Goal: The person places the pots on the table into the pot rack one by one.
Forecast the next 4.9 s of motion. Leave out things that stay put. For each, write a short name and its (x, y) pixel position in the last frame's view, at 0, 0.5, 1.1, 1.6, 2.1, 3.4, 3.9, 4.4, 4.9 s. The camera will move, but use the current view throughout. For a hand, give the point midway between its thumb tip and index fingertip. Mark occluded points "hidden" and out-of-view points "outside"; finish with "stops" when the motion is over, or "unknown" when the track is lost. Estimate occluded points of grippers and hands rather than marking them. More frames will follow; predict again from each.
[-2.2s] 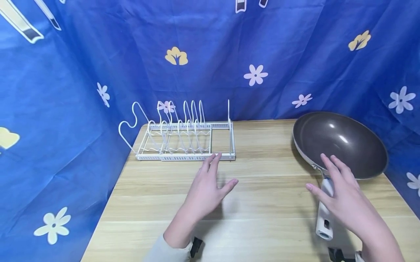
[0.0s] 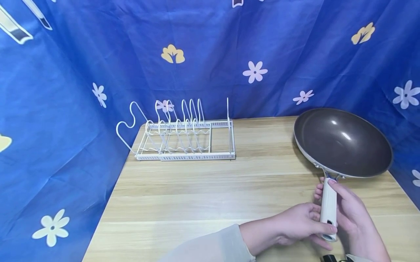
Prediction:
white wok with dark interior: (343, 144) (342, 144) (343, 144) (342, 141) (344, 131) (328, 103) (315, 94) (303, 81) (274, 73)
left hand: (326, 227) (326, 229) (326, 228) (324, 232) (314, 228) (282, 225) (270, 228) (257, 225) (239, 223)
right hand: (316, 182) (316, 181) (315, 182) (313, 181) (309, 177) (285, 167) (271, 164) (252, 163) (232, 164)

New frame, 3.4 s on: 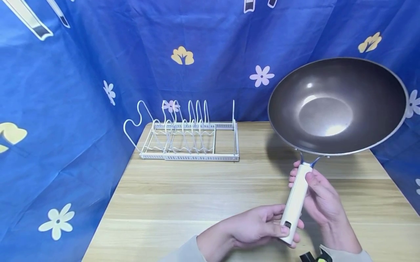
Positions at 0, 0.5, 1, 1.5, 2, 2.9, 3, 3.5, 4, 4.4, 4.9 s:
white wok with dark interior: (335, 109) (323, 100) (311, 87) (283, 78) (257, 74) (228, 90) (227, 92) (215, 102) (217, 111) (218, 111) (220, 112)
left hand: (286, 227) (275, 229) (262, 226) (243, 224) (230, 216) (208, 214) (205, 214) (198, 217) (199, 217) (198, 214) (194, 213)
right hand: (291, 170) (278, 167) (259, 166) (238, 165) (221, 169) (200, 173) (199, 174) (192, 174) (194, 175) (195, 171) (196, 172)

